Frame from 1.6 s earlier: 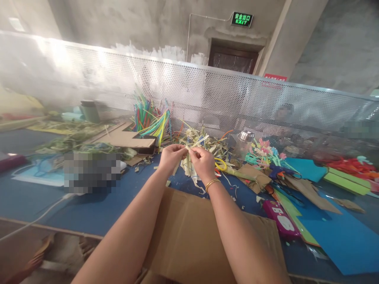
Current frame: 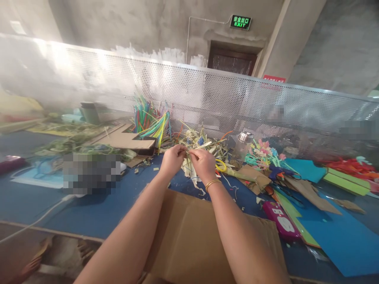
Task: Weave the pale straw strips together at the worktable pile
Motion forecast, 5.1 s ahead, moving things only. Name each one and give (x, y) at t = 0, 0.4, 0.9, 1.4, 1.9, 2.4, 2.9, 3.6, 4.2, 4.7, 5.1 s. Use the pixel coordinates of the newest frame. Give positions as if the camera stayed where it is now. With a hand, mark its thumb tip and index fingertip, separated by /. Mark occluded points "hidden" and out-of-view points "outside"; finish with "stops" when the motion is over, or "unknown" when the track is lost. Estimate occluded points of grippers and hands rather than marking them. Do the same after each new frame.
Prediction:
pale woven straw strips: (188, 151) (190, 151) (188, 153) (190, 152) (188, 151) (189, 150) (193, 151) (197, 153) (199, 158) (193, 155) (197, 159)
left hand: (186, 154)/(188, 152) (186, 154)/(189, 152) (188, 155)/(190, 155) (188, 153)/(188, 151) (187, 153)/(186, 152) (187, 153)/(187, 150) (187, 154)/(188, 151) (194, 158)/(196, 156) (203, 167)/(202, 167) (190, 149)/(194, 155) (197, 160)/(196, 162)
right hand: (192, 154)/(188, 152) (193, 154)/(191, 156) (194, 155)/(193, 159) (194, 152)/(193, 152) (192, 154)/(193, 152) (195, 155)/(192, 153) (198, 150)/(195, 150) (197, 151)/(197, 154) (202, 146)/(201, 147) (196, 150)/(196, 158) (201, 149)/(198, 153)

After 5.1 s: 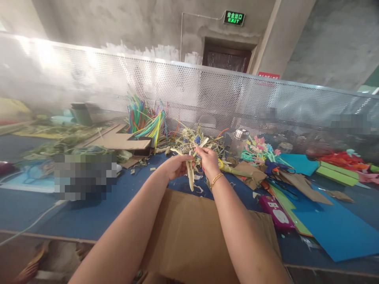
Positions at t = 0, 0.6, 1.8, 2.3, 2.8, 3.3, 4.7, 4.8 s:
pale woven straw strips: (193, 157) (185, 152) (178, 150) (179, 154) (189, 159) (193, 152) (194, 160) (194, 160)
left hand: (194, 158)/(193, 160) (189, 152)/(185, 149) (182, 150)/(180, 145) (184, 151)/(182, 150) (195, 160)/(194, 162) (188, 153)/(191, 152) (197, 160)/(197, 163) (197, 161)/(196, 163)
right hand: (197, 147)/(195, 151) (187, 156)/(188, 159) (178, 166)/(182, 171) (177, 175)/(184, 180) (191, 150)/(190, 154) (200, 145)/(199, 150) stops

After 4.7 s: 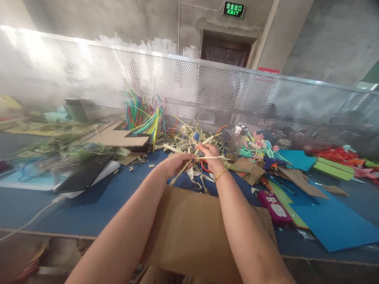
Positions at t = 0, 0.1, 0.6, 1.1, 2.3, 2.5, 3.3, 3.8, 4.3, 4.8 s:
pale woven straw strips: (193, 157) (193, 157) (192, 150) (189, 148) (189, 150) (189, 149) (189, 151) (190, 152) (191, 153) (188, 151)
left hand: (196, 157)/(196, 160) (196, 158)/(195, 160) (193, 156)/(190, 151) (184, 148)/(183, 144) (190, 150)/(187, 151) (191, 150)/(189, 150) (187, 148)/(185, 153) (194, 154)/(189, 155) (194, 154)/(190, 156) (189, 151)/(186, 154)
right hand: (198, 144)/(196, 150) (199, 144)/(197, 150) (198, 145)/(198, 147) (189, 152)/(192, 149) (189, 151)/(192, 150) (189, 150)/(190, 151) (196, 153)/(198, 154) (192, 149)/(193, 153) (195, 146)/(196, 151) (188, 155)/(190, 155)

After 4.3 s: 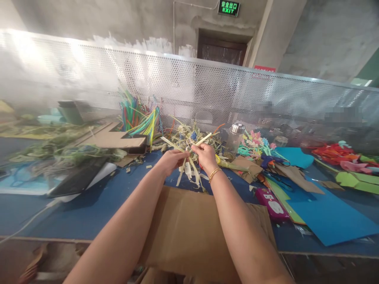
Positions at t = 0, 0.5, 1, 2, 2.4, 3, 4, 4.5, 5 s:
pale woven straw strips: (188, 153) (186, 150) (185, 151) (186, 151) (187, 149) (188, 150) (191, 149) (187, 147) (180, 146)
left hand: (191, 154)/(188, 156) (187, 151)/(184, 154) (185, 152)/(187, 155) (185, 155)/(184, 158) (188, 150)/(187, 152) (189, 151)/(187, 156) (185, 153)/(187, 148) (188, 149)/(188, 145) (183, 145)/(181, 144)
right hand: (192, 146)/(193, 150) (186, 155)/(188, 155) (188, 156)/(188, 156) (188, 156)/(187, 158) (188, 154)/(189, 158) (190, 147)/(191, 153) (194, 144)/(194, 147) (189, 148)/(191, 147) (192, 149)/(192, 145)

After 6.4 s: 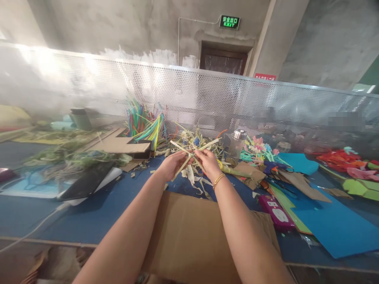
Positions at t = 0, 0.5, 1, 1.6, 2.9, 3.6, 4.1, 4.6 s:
pale woven straw strips: (191, 155) (187, 153) (190, 157) (192, 159) (192, 154) (190, 154) (189, 154) (169, 148)
left hand: (188, 155)/(191, 154) (188, 153)/(188, 150) (191, 155)/(190, 157) (195, 160)/(193, 159) (193, 154)/(193, 155) (192, 156)/(192, 154) (191, 154)/(191, 153) (174, 147)/(172, 147)
right hand: (195, 150)/(195, 153) (191, 152)/(192, 152) (198, 150)/(197, 150) (194, 153)/(198, 158) (196, 152)/(198, 155) (193, 155)/(194, 155) (191, 156)/(191, 155) (191, 163)/(193, 164)

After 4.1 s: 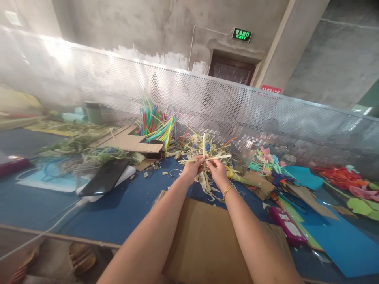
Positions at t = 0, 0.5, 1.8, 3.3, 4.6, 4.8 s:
pale woven straw strips: (204, 159) (186, 151) (177, 151) (211, 155) (209, 160) (210, 161)
left hand: (208, 159)/(206, 158) (192, 151)/(188, 150) (181, 148)/(178, 149) (208, 157)/(206, 153) (211, 160)/(208, 161) (212, 163)/(209, 162)
right hand: (207, 161)/(206, 160) (206, 168)/(208, 169) (243, 210)/(233, 200) (214, 159)/(213, 160) stops

